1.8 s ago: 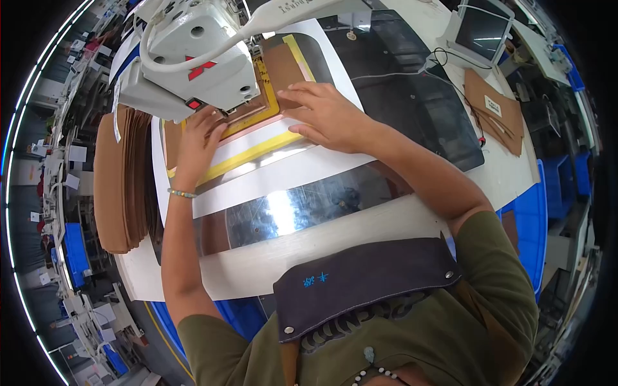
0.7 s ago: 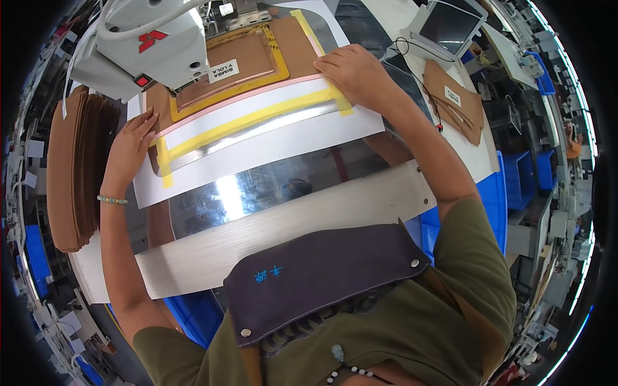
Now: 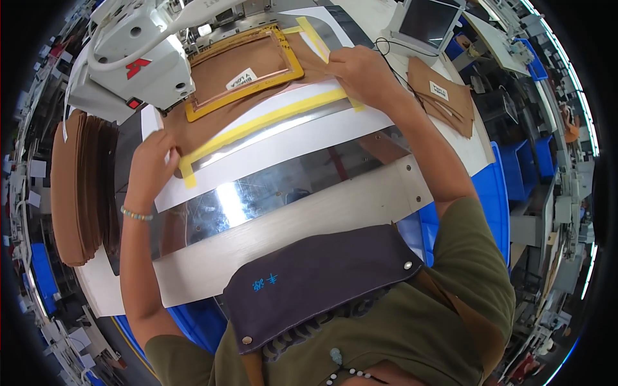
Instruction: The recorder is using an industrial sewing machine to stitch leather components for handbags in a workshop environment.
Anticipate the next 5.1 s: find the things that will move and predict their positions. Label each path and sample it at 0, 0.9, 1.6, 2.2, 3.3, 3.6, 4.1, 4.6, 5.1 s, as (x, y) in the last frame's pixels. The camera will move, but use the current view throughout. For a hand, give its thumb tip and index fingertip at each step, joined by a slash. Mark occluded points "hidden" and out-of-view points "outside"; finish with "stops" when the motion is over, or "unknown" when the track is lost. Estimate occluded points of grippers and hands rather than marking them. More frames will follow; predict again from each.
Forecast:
large brown panel with BIMBA Y LOLA label: (243, 85) (202, 143) (159, 38) (134, 16) (91, 39) (75, 49) (86, 54) (84, 62) (136, 126)
right hand: (339, 73)/(335, 72) (250, 147)/(233, 83) outside unknown

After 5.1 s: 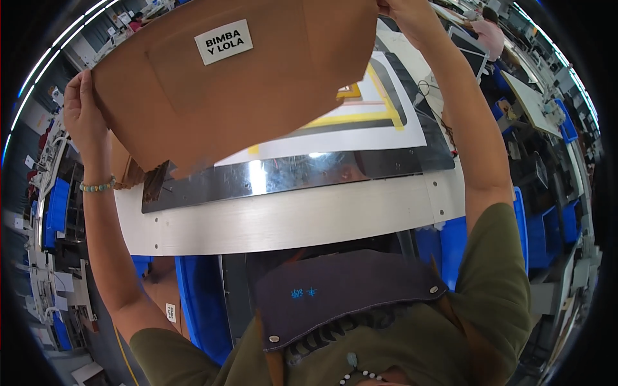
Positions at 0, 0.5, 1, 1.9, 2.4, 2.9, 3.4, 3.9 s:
large brown panel with BIMBA Y LOLA label: (235, 75) (282, 146) (284, 150) (290, 151) (263, 145) (131, 295) (170, 298) hidden
left hand: (87, 78)/(95, 73) (192, 116)/(197, 115) (195, 125)/(199, 124) (261, 120)/(267, 100) (221, 108)/(220, 107) (146, 319)/(142, 320) (178, 330)/(174, 328) (158, 298)/(150, 294)
right hand: outside (348, 82)/(349, 89) (356, 87)/(351, 92) (350, 94)/(347, 93) (389, 79)/(369, 77) (381, 80)/(366, 80) (373, 86)/(361, 88) (340, 131)/(324, 126)

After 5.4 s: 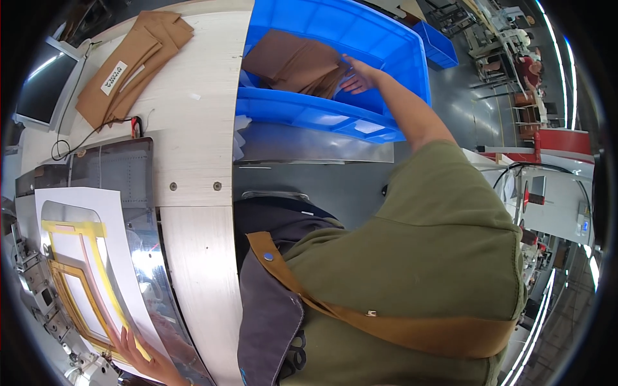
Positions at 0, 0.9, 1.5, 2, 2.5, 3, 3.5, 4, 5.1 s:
stack of small brown pocket pieces: (293, 64) (265, 56) outside (118, 79) (122, 74) stops
curved white paper strip: hidden hidden hidden (103, 70) (91, 130) (348, 50) (232, 132) hidden hidden
bunch of white paper strips: (239, 135) (239, 135) (239, 135) (239, 135) (239, 135) (239, 135) (239, 135) (239, 135) (242, 149)
left hand: (137, 339)/(126, 328) (132, 321)/(124, 310) (142, 318)/(131, 307) (145, 317)/(133, 305) (138, 321)/(126, 307) (134, 320)/(122, 306) (131, 317)/(118, 304) stops
right hand: (339, 55)/(344, 76) (257, 49)/(263, 48) unknown

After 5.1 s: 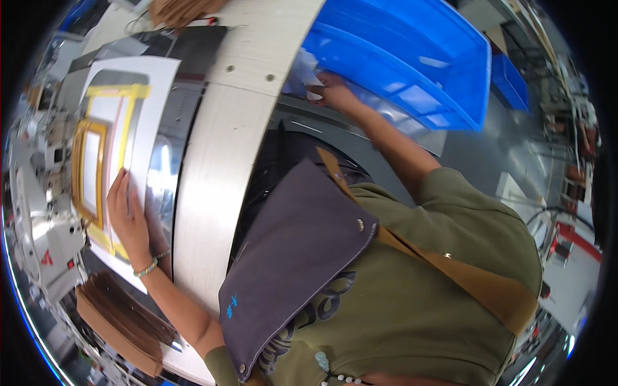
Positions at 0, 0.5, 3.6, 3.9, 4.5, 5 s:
bunch of white paper strips: (303, 75) (359, 54) (95, 212) (94, 213) (98, 209) (99, 195)
left hand: (130, 192)/(126, 174) (128, 163)/(97, 100) (132, 218)/(118, 213) (127, 220)/(116, 213) (130, 220)/(119, 213) (134, 223)/(120, 217)
right hand: (308, 90)/(309, 86) (315, 57)/(306, 53) (130, 199)/(124, 194) (126, 198)/(120, 194) (126, 199)/(121, 192) (84, 163)/(87, 160)

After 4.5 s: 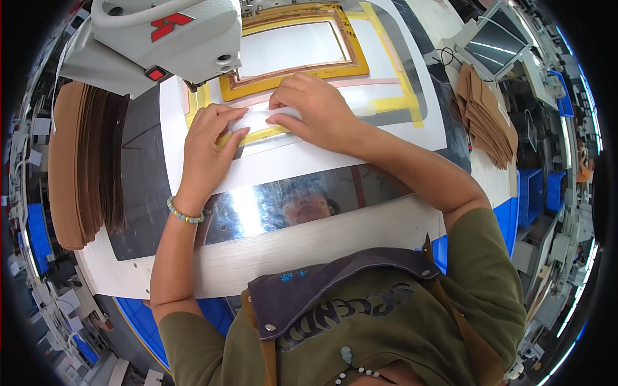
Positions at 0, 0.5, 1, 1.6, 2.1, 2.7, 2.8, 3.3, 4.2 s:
bunch of white paper strips: (284, 115) (303, 110) (321, 105) (314, 101) (303, 101) stops
small translucent white strip: hidden (307, 40) (338, 45) (370, 52) (277, 49) (243, 77) (243, 75) (335, 60) (342, 53)
left hand: (244, 133)/(243, 113) (243, 140)/(239, 117) (245, 136)/(243, 118) (258, 135)/(251, 118) (235, 130)/(221, 101) (247, 134)/(224, 102) (246, 133)/(224, 101) (241, 134)/(227, 98) (240, 130)/(225, 96)
right hand: (272, 121)/(276, 108) (326, 59)/(323, 57) (364, 135)/(356, 125) (385, 66)/(375, 55) (295, 41)/(290, 38) (255, 81)/(256, 78) (254, 80)/(256, 77) (335, 57)/(333, 53) (335, 34)/(338, 40)

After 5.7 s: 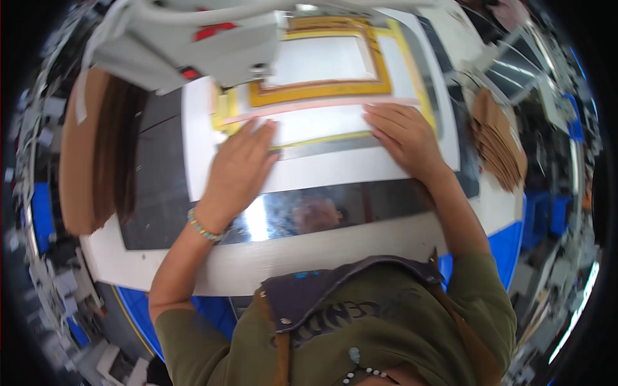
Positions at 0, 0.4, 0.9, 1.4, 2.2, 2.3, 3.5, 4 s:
bunch of white paper strips: (321, 126) (330, 140) (330, 140) (330, 140) (330, 140) (330, 140) (330, 140) hidden
large plain brown panel: (77, 154) (77, 154) (77, 147) (96, 161) (155, 150) (156, 148) (139, 172) (142, 173)
left hand: (272, 157)/(274, 121) (100, 130)/(92, 124) (85, 134)/(82, 130) (121, 162)/(118, 158) (129, 134)/(121, 130) (125, 130)/(123, 123) (160, 197)/(147, 185) (104, 249)/(87, 244)
right hand: (377, 134)/(369, 118) (390, 127)/(381, 117) (397, 121)/(387, 111) (301, 167)/(283, 162) (209, 145)/(204, 142) (211, 145)/(205, 141) (184, 148)/(176, 143) (125, 245)/(109, 240)

